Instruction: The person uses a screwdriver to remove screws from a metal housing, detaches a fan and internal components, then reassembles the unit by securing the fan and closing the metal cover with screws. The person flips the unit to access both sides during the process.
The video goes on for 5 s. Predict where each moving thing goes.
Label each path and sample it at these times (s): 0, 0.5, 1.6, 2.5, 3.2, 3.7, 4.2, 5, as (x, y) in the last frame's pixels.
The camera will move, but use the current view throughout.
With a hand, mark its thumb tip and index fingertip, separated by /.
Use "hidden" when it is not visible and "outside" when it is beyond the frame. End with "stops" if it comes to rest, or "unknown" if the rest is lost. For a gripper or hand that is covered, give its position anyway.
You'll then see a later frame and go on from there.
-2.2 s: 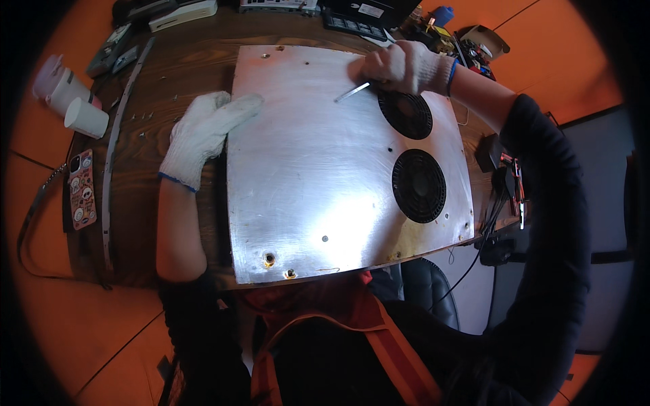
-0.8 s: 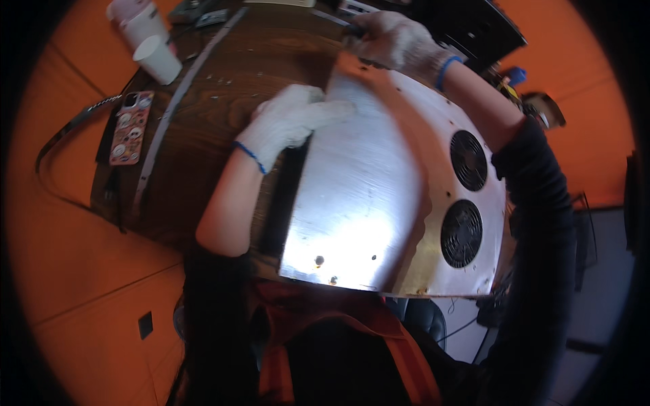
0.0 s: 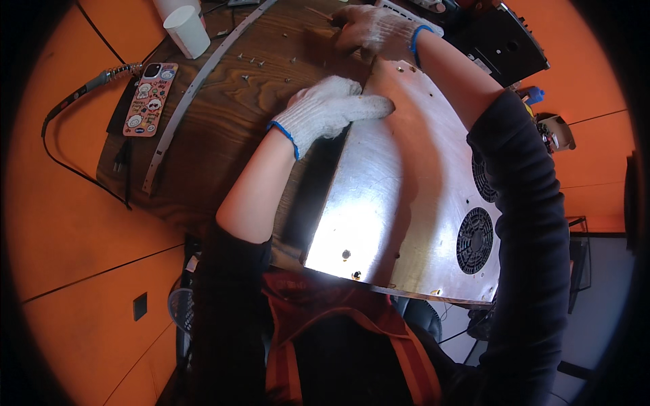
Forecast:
yellow-handled screwdriver: (340, 21) (510, 79) (532, 164) (530, 138) (528, 152) hidden hidden (527, 144)
left hand: (388, 109)/(349, 116) (387, 108)/(353, 115) (342, 92)/(332, 90) (341, 86)/(331, 88) (342, 92)/(332, 90) (397, 68)/(347, 34) (510, 151)/(502, 141) (438, 210)/(454, 153)
right hand: (330, 42)/(332, 28) (524, 79)/(500, 58) (534, 147)/(517, 154) (530, 125)/(554, 120) (546, 132)/(546, 150) unknown

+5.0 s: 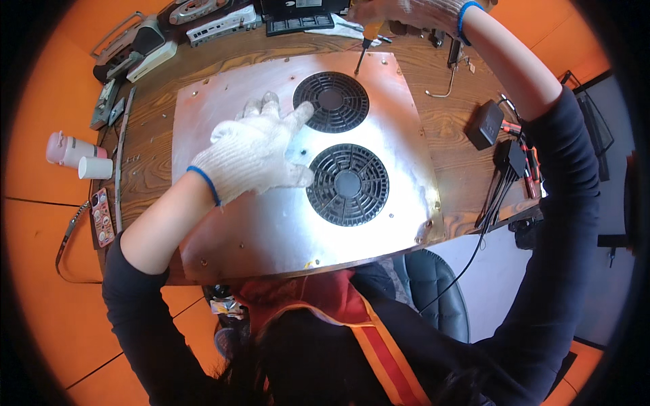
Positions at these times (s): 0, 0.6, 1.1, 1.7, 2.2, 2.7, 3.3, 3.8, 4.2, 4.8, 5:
yellow-handled screwdriver: (371, 32) (384, 34) (374, 33) (368, 30) (368, 29) (368, 23) (366, 26) (390, 29) (439, 27) (501, 112) (490, 106)
left hand: (302, 175)/(297, 109) (302, 181)/(297, 110) (302, 155)/(299, 103) (364, 56)/(358, 50) (373, 52)/(366, 43) (376, 39)/(364, 26) (376, 45)/(359, 27) (354, 69)/(349, 59) (360, 69)/(362, 58) (158, 116)/(156, 115) (151, 114)/(154, 106)
right hand: (363, 16)/(388, 20) (384, 27)/(402, 29) (387, 36)/(381, 25) (373, 16)/(381, 10) (367, 14)/(360, 11) (357, 8)/(368, 5) (356, 13)/(361, 12) (390, 9)/(385, 1) (460, 6)/(451, 4) (514, 113)/(498, 104) (511, 108)/(487, 104)

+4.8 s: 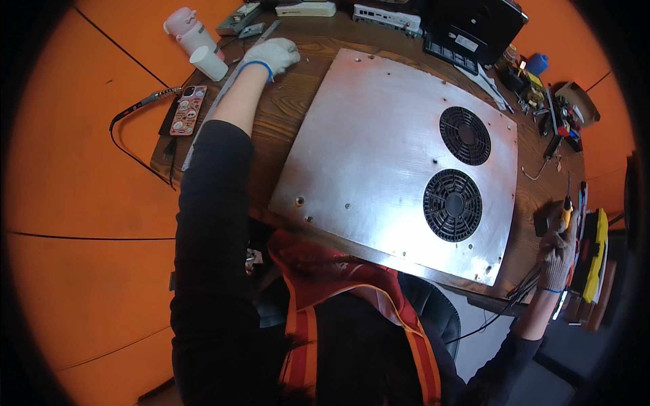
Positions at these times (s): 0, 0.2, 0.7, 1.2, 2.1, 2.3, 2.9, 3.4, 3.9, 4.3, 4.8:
yellow-handled screwdriver: (566, 213) (560, 203) (566, 218) (525, 263) (508, 256) (513, 257) (507, 234) (529, 209) (542, 220) (514, 241) (533, 244)
small metal screw: (470, 246) (470, 246) (470, 246) (470, 246) (470, 243) (470, 245) (473, 239) (483, 229) (490, 231) (484, 249) (490, 241)
left hand: (295, 57)/(291, 55) (290, 52)/(294, 47) (321, 101)/(320, 71) (355, 245)/(387, 217) (364, 236)/(386, 221) (364, 233)/(387, 219) (368, 219)/(392, 204) (374, 202)/(405, 190) (379, 200)/(415, 187) stops
right hand: (574, 219)/(566, 206) (574, 214)/(560, 201) (582, 241)/(581, 216) (554, 255)/(550, 244) (513, 269)/(530, 244) (518, 280)/(530, 252) (566, 236)/(537, 242) (546, 183)/(551, 171) (589, 207)/(573, 185) (578, 229)/(553, 229) (555, 233)/(559, 215)

